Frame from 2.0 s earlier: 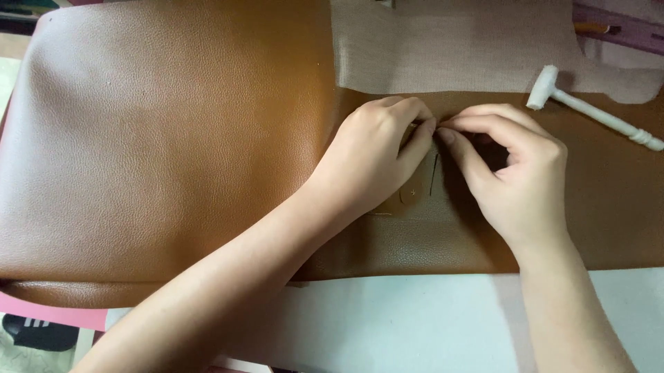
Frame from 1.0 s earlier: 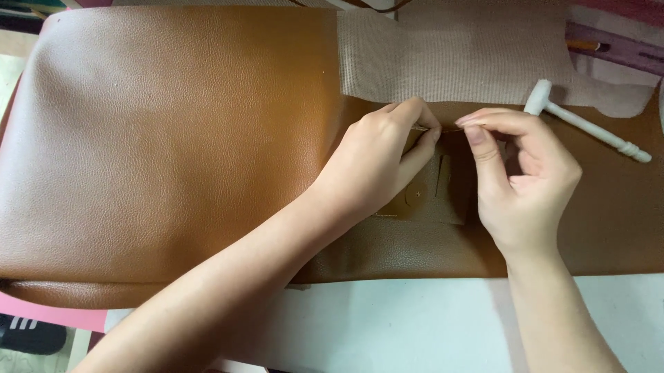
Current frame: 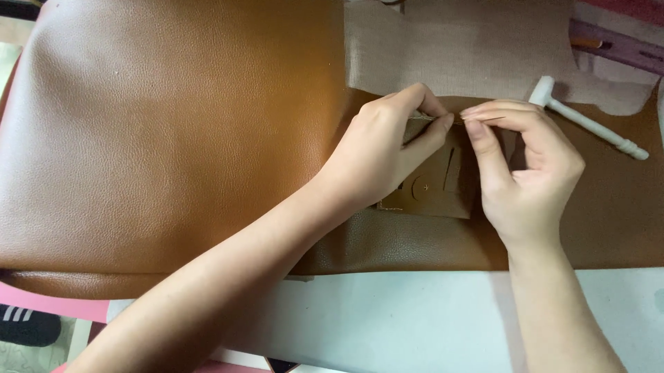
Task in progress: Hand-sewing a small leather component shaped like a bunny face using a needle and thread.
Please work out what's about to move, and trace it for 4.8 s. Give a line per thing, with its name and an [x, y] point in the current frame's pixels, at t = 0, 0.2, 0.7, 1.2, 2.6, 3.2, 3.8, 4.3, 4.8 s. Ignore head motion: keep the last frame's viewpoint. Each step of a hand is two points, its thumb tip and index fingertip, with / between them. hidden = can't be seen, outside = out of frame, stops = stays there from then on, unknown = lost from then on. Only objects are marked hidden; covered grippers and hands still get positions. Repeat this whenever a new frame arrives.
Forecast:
brown leather bunny-face piece: [431, 174] [430, 178] [433, 178] [422, 194] [419, 196] [450, 152] [454, 156] [456, 158] [452, 142]
sewing needle with thread: [479, 119] [475, 128] [477, 124] [461, 119] [489, 110] [539, 93] [547, 91] [564, 92] [498, 119]
left hand: [446, 125]/[433, 131] [443, 133]/[432, 133] [442, 130]/[430, 130] [436, 140]/[427, 135] [431, 140]/[419, 140] [448, 110]/[438, 114] [449, 117]/[466, 109] [450, 128]/[467, 114] [438, 107]/[452, 94]
right hand: [474, 114]/[473, 124] [468, 121]/[465, 130] [472, 117]/[473, 128] [465, 120]/[463, 125] [483, 110]/[486, 117] [538, 95]/[541, 98] [542, 95]/[547, 96] [566, 94]/[561, 100] [502, 115]/[502, 118]

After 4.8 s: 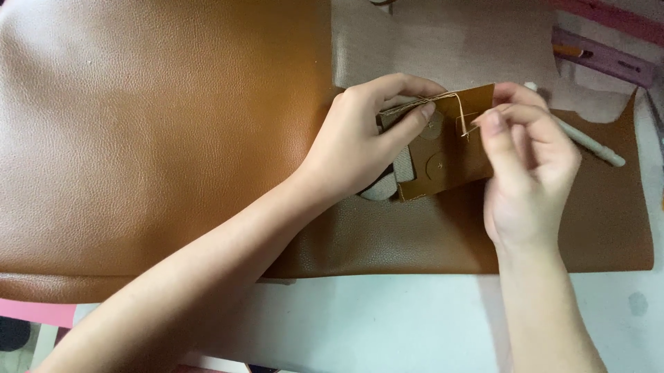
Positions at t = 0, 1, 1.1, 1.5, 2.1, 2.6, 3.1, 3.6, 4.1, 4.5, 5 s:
brown leather bunny-face piece: [441, 143] [443, 141] [445, 142] [440, 139] [436, 156] [437, 147] [434, 150] [439, 164] [460, 167] [460, 143] [441, 142]
sewing needle with thread: [486, 122] [500, 109] [503, 108] [508, 106] [501, 108] [495, 119] [480, 127] [536, 104] [563, 110] [593, 105] [592, 110]
left hand: [428, 108]/[442, 96] [429, 106]/[434, 93] [430, 105]/[434, 87] [414, 77]/[421, 64] [440, 119]/[447, 113] [433, 108]/[441, 103] [435, 111]/[440, 107] [444, 127]/[453, 117] [451, 155]/[469, 108] [433, 115]/[447, 71] [424, 89]/[429, 48]
right hand: [490, 118]/[489, 122] [498, 109]/[505, 114] [502, 106]/[510, 110] [506, 105]/[514, 106] [501, 108]/[505, 108] [505, 111]/[509, 118] [492, 122]/[494, 125] [541, 103]/[542, 106] [577, 97]/[566, 106] [594, 96]/[576, 109] [594, 108]/[574, 117]

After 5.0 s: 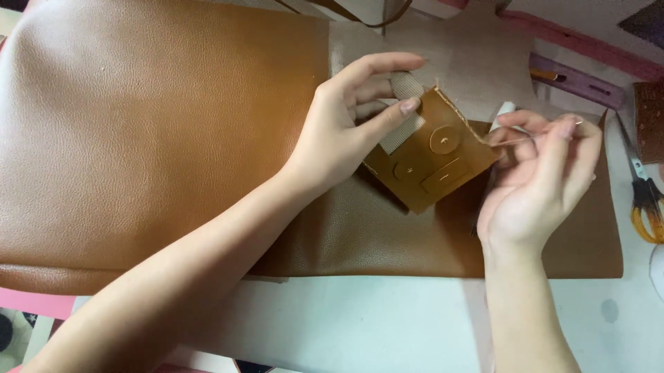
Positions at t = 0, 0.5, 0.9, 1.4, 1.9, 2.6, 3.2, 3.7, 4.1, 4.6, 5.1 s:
brown leather bunny-face piece: [431, 151] [452, 163] [473, 140] [449, 79] [426, 53] [449, 67] [469, 142] [477, 140] [484, 146] [469, 145] [428, 84]
sewing needle with thread: [565, 126] [560, 126] [556, 126] [552, 125] [474, 125] [454, 131] hidden hidden hidden hidden hidden
left hand: [415, 102]/[421, 66] [424, 106]/[427, 45] [433, 158]/[438, 153] [412, 105]/[424, 77] [390, 81]/[401, 55] [405, 84]/[409, 50] [403, 141]/[462, 155] [397, 135]/[450, 157] [392, 139]/[446, 153] [394, 133]/[441, 151] [427, 115]/[412, 142]
right hand: [567, 124]/[550, 133] [560, 120]/[547, 127] [598, 128]/[579, 134] [569, 124]/[555, 133] [477, 132]/[480, 134] [449, 138]/[447, 133] [472, 132]/[471, 140] [499, 142]/[493, 163] [490, 162]/[498, 195] [477, 171]/[489, 173] [442, 154]/[434, 169]

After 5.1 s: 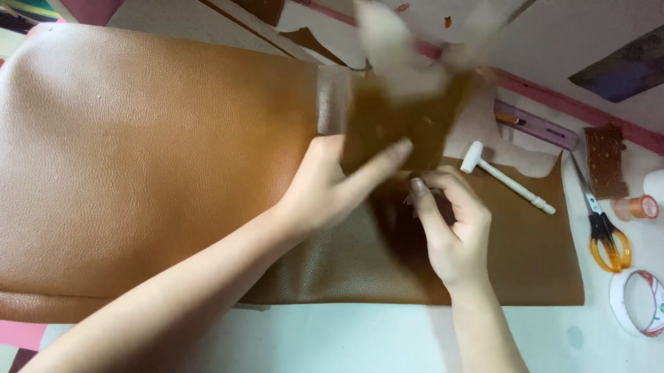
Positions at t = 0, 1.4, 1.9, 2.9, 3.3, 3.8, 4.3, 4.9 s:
brown leather bunny-face piece: [403, 122] [383, 108] [363, 133] [331, 157] [337, 142] [345, 142] [374, 122] [382, 115]
sewing needle with thread: hidden [415, 192] [400, 190] [375, 213] [386, 212] [378, 218] [451, 175] [413, 192]
left hand: [402, 150]/[389, 173] [384, 121]/[392, 120] [371, 121]/[374, 120] [327, 116]/[325, 148] [341, 121]/[338, 135] [344, 116]/[351, 132] [370, 133]/[368, 124] [378, 127]/[373, 105]
right hand: [418, 183]/[411, 197] [414, 190]/[403, 207] [398, 196]/[398, 195] [377, 218]/[377, 220] [387, 214]/[389, 215] [379, 220]/[381, 225] [446, 191]/[450, 194] [412, 199]/[413, 201]

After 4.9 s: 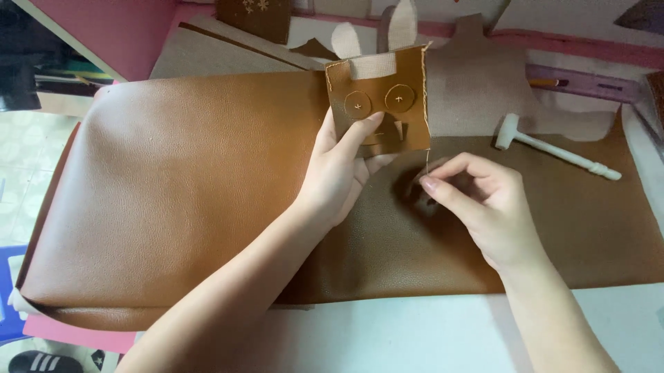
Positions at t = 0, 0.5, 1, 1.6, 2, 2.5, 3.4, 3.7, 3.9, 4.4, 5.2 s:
brown leather bunny-face piece: [380, 104] [383, 103] [393, 106] [424, 123] [428, 126] [425, 125] [423, 126] [419, 124] [420, 122] stops
sewing needle with thread: [425, 176] [431, 171] [423, 179] [487, 146] [484, 141] [483, 140] [484, 143] [482, 142] [483, 142] [484, 144] [488, 147]
left hand: [376, 116]/[371, 96] [379, 113]/[377, 84] [407, 140]/[390, 105] [429, 156]/[423, 128] [431, 158]/[428, 139] [433, 158]/[428, 132] [432, 157]/[429, 128] [431, 155]/[427, 129] [433, 153]/[426, 128] stops
right hand: [426, 184]/[428, 186] [434, 177]/[433, 181] [421, 188]/[424, 187] [485, 164]/[487, 158] [486, 148]/[495, 146] [485, 146]/[499, 142] [482, 151]/[500, 143] [482, 151]/[498, 142] [483, 151]/[501, 141] [480, 149]/[485, 147] [481, 149]/[485, 152]

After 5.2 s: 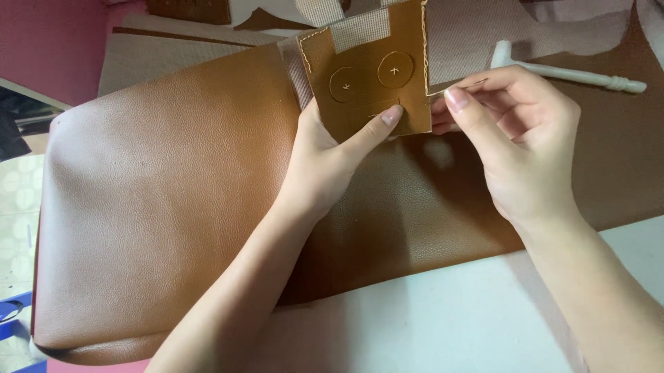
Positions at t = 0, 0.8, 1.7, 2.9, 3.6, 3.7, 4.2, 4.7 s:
sewing needle with thread: [459, 90] [458, 85] [458, 89] [456, 93] [448, 101] [446, 103] [440, 109] [429, 107]
left hand: [393, 110]/[384, 78] [394, 111]/[385, 83] [394, 109]/[384, 81] [395, 109]/[386, 83] [395, 113]/[389, 92] [394, 116]/[390, 94] [395, 117]/[389, 97] [390, 115]/[385, 95]
right hand: [450, 95]/[456, 97] [456, 91]/[465, 89] [454, 91]/[458, 90] [451, 94]/[453, 93] [446, 102]/[444, 102] [444, 103]/[444, 104] [448, 107]/[439, 113] [432, 107]/[436, 97]

